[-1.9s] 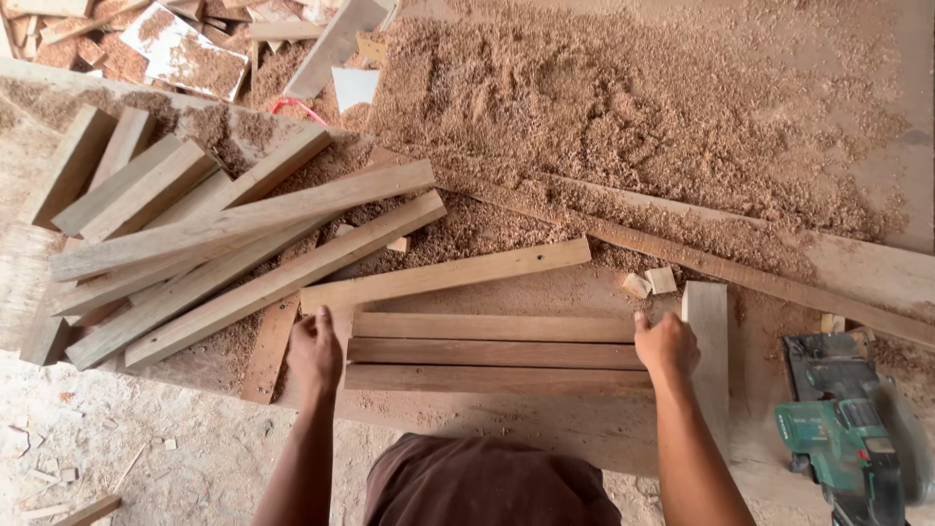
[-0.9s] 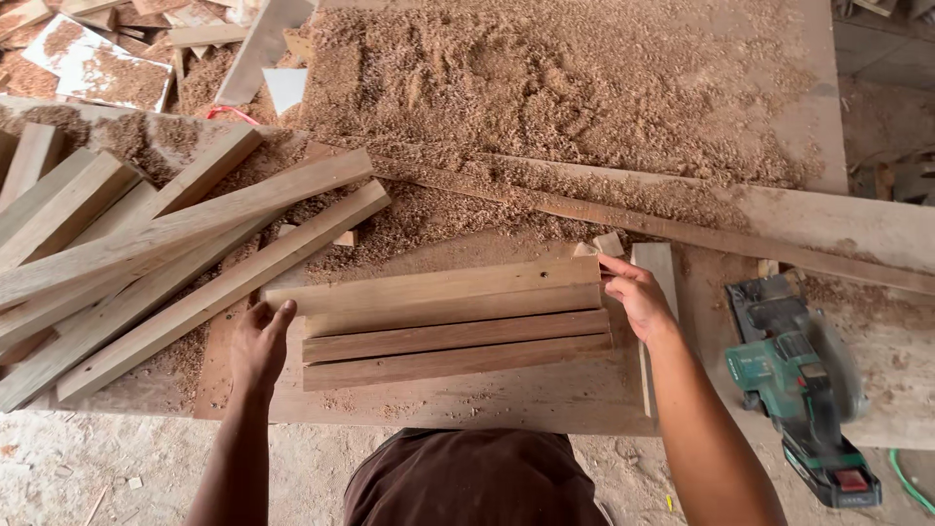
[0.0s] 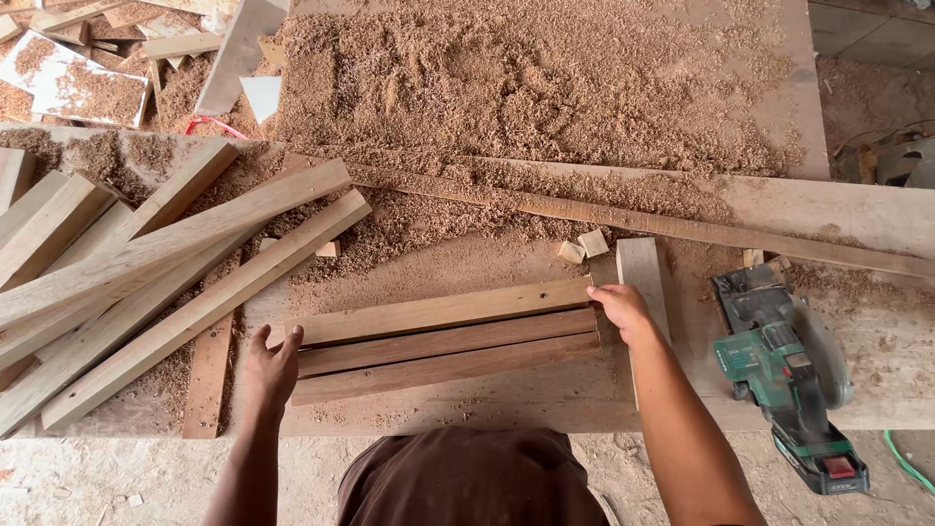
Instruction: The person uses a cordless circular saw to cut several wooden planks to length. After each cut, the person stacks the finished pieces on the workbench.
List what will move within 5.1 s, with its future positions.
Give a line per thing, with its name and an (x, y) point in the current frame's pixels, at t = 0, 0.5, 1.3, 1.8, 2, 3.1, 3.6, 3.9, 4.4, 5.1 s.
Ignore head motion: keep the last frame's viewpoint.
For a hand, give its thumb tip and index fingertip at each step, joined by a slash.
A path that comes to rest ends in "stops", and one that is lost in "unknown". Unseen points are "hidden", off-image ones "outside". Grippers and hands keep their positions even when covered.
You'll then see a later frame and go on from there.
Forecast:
long wooden plank with a hole near one end: (209, 308) (209, 308) (209, 308) (209, 308) (209, 308) (218, 317) (367, 371) (459, 428) (459, 395) (471, 385)
left hand: (299, 331)/(264, 330) (298, 330)/(266, 327) (301, 338)/(267, 337) (298, 321)/(292, 321) (299, 321)/(293, 321) (221, 329)/(213, 295) (352, 403)/(340, 356) (419, 449)/(427, 412) (330, 422)/(262, 459) (321, 409)/(276, 391)
right hand: (580, 282)/(584, 288) (587, 291)/(589, 290) (585, 293)/(589, 293) (570, 286)/(574, 285) (575, 283)/(575, 283) (506, 318)/(521, 277) (476, 347)/(466, 297) (532, 426)/(524, 389) (586, 387)/(615, 350) (581, 376)/(617, 324)

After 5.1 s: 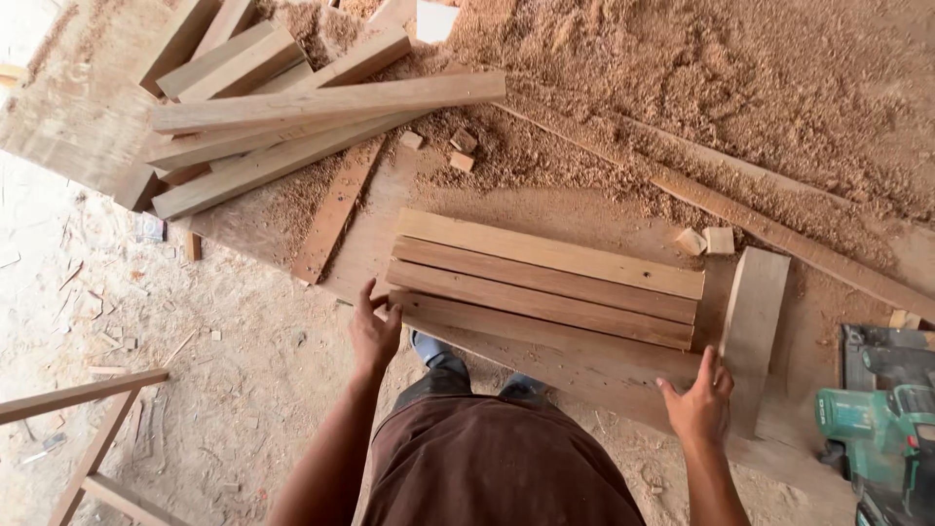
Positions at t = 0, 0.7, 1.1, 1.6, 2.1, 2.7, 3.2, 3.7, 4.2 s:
long grey-beige wooden plank: (330, 101) (330, 101) (330, 101) (330, 101) (332, 106) (432, 290) (534, 353) (536, 338) (530, 338)
left hand: (401, 301)/(369, 270) (401, 309)/(376, 267) (405, 304)/(368, 265) (401, 292)/(377, 270) (339, 121)/(353, 69) (430, 313)/(442, 264) (538, 354)/(557, 323) (371, 302)/(353, 295) (388, 307)/(362, 292)
right hand: (654, 373)/(714, 335) (634, 367)/(700, 343) (631, 365)/(695, 343) (624, 338)/(691, 326) (606, 364)/(679, 330) (553, 339)/(587, 297) (630, 384)/(648, 354) (708, 363)/(737, 366) (699, 372)/(722, 378)

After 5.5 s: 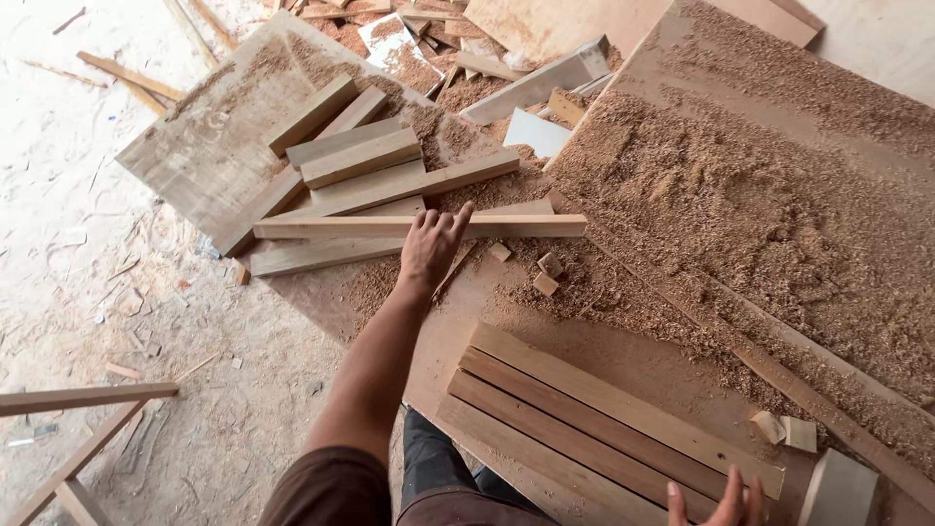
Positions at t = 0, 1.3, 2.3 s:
long tan wooden plank: (421, 226) (476, 491) (588, 498)
left hand: (446, 228)/(469, 195) outside/(550, 462) (428, 406)/(388, 382)
right hand: (673, 484)/(743, 468) outside outside

